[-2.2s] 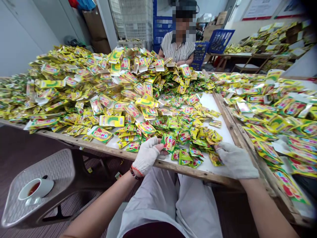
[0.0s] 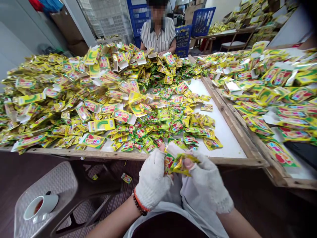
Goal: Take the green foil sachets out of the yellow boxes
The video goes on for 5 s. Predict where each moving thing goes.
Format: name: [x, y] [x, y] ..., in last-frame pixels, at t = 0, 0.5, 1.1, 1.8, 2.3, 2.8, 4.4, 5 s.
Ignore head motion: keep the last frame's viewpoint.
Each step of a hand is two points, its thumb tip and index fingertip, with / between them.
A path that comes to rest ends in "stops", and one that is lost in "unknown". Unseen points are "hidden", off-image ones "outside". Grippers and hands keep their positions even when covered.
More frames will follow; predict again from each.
yellow fruit-print box: [169, 163] [179, 182] [182, 184] [187, 190] [188, 190] [187, 190] hidden hidden
bunch of green and yellow sachets: [184, 164] [188, 174] [194, 180] [200, 190] [197, 188] [194, 189] hidden hidden
bunch of yellow foil sachets: [212, 142] [212, 142] [212, 142] [212, 142] [212, 142] [212, 142] [212, 142] [219, 145]
left hand: [169, 174]/[164, 145] [173, 191]/[177, 168] [173, 189]/[182, 171] [179, 196]/[186, 174] [181, 195]/[188, 174] [176, 191]/[186, 176] [119, 144]/[113, 141] [146, 142]/[143, 137]
right hand: [187, 156]/[183, 150] [189, 170]/[188, 174] [195, 181]/[189, 175] [197, 183]/[192, 181] [199, 186]/[196, 188] [198, 189]/[193, 195] [258, 142]/[247, 136] [219, 143]/[222, 139]

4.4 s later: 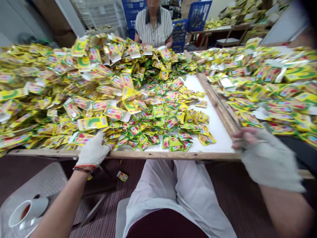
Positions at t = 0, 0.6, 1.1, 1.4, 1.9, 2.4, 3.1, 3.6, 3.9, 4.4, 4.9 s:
yellow fruit-print box: [116, 114] [116, 114] [116, 114] [116, 114] [116, 114] [116, 114] [116, 113] [161, 169] [169, 178] [172, 180] [174, 178]
bunch of yellow foil sachets: [206, 139] [214, 141] [219, 138] [219, 139] [186, 139] [182, 142] [183, 144] [186, 163] [187, 177] [186, 181] [184, 175]
left hand: [113, 142]/[107, 139] [141, 140]/[138, 135] [177, 143]/[172, 139] [175, 142]/[173, 140] [170, 134]/[168, 130] [181, 141]/[173, 136] [113, 118]/[117, 108] [159, 178]/[158, 162] [167, 188]/[167, 170] [170, 187]/[170, 171] [169, 188]/[169, 172]
right hand: [251, 137]/[241, 132] [214, 139]/[216, 135] [221, 138]/[220, 134] [220, 138]/[220, 134] [185, 135]/[184, 134] [182, 138]/[182, 137] [183, 140]/[182, 138] [185, 159]/[184, 154] [185, 173]/[184, 175] [187, 178]/[180, 177] [190, 178]/[185, 173]

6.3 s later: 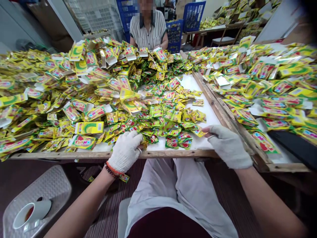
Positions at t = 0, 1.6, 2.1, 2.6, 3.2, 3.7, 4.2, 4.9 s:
yellow box with green arc: [89, 128] [90, 127] [151, 162] [162, 169] [163, 176] [167, 178] [167, 177] [173, 177]
bunch of green and yellow sachets: [199, 132] [185, 154] [175, 160] [183, 165] [181, 172] [180, 175] [178, 177] hidden
left hand: [141, 144]/[141, 143] [97, 132]/[99, 122] [153, 174]/[148, 150] [156, 177]/[159, 158] [158, 183]/[164, 167] [161, 187]/[165, 171] [161, 186]/[165, 167] [174, 190]/[166, 164]
right hand: [207, 134]/[203, 130] [185, 153]/[184, 147] [175, 155]/[170, 150] [182, 162]/[181, 159] [182, 168]/[179, 165] [182, 172]/[179, 168] [182, 175]/[180, 171] [184, 176]/[182, 188]

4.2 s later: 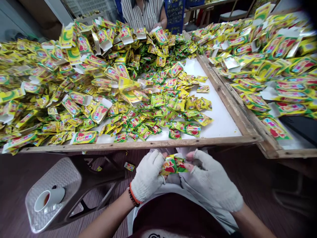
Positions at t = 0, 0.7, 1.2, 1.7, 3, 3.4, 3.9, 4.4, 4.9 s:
yellow fruit-print box: [101, 111] [101, 111] [101, 111] [101, 111] [101, 111] [117, 114] [166, 158] [170, 157] [176, 165]
bunch of green and yellow sachets: hidden [204, 120] [204, 120] [203, 119] [193, 142] [188, 142] [182, 152] [183, 152] hidden
left hand: [165, 174]/[168, 157] [178, 178]/[169, 153] [171, 167]/[167, 155] [167, 120]/[165, 112] [129, 118]/[124, 111] [124, 125]/[117, 110] [164, 163]/[164, 149] [166, 165]/[167, 149] [177, 172]/[177, 154]
right hand: [186, 163]/[184, 160] [188, 165]/[185, 176] [187, 160]/[189, 166] [206, 117]/[210, 115] [188, 140]/[188, 133] [187, 140]/[186, 137] [180, 148]/[178, 145] [188, 151]/[184, 150] [181, 169]/[182, 180]

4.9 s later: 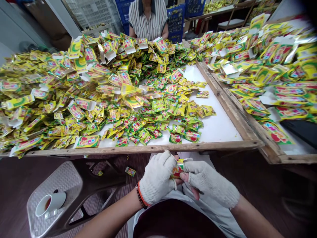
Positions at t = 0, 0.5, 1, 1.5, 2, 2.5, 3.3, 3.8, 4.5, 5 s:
yellow fruit-print box: hidden hidden [129, 87] [129, 87] [129, 87] [129, 87] [151, 108] [175, 130] [175, 151] [181, 161]
yellow box with green arc: hidden hidden [133, 101] [133, 101] [133, 101] [133, 101] [148, 114] [159, 125] [158, 131] [158, 131]
bunch of green and yellow sachets: hidden [208, 110] [205, 110] [209, 110] [211, 108] [187, 134] [191, 129] [197, 132] [194, 145] [192, 153]
left hand: [178, 177]/[178, 158] [175, 172]/[173, 164] [175, 119]/[176, 121] [191, 111]/[194, 105] [189, 119]/[188, 120] [189, 129]/[183, 131] unknown
right hand: [182, 173]/[183, 185] [190, 160]/[188, 163] [210, 111]/[209, 106] [208, 113]/[215, 105] [213, 107]/[213, 109] [192, 130]/[190, 131] [190, 127]/[189, 124] [195, 129]/[190, 126] [195, 141]/[194, 137] [191, 149]/[190, 147]

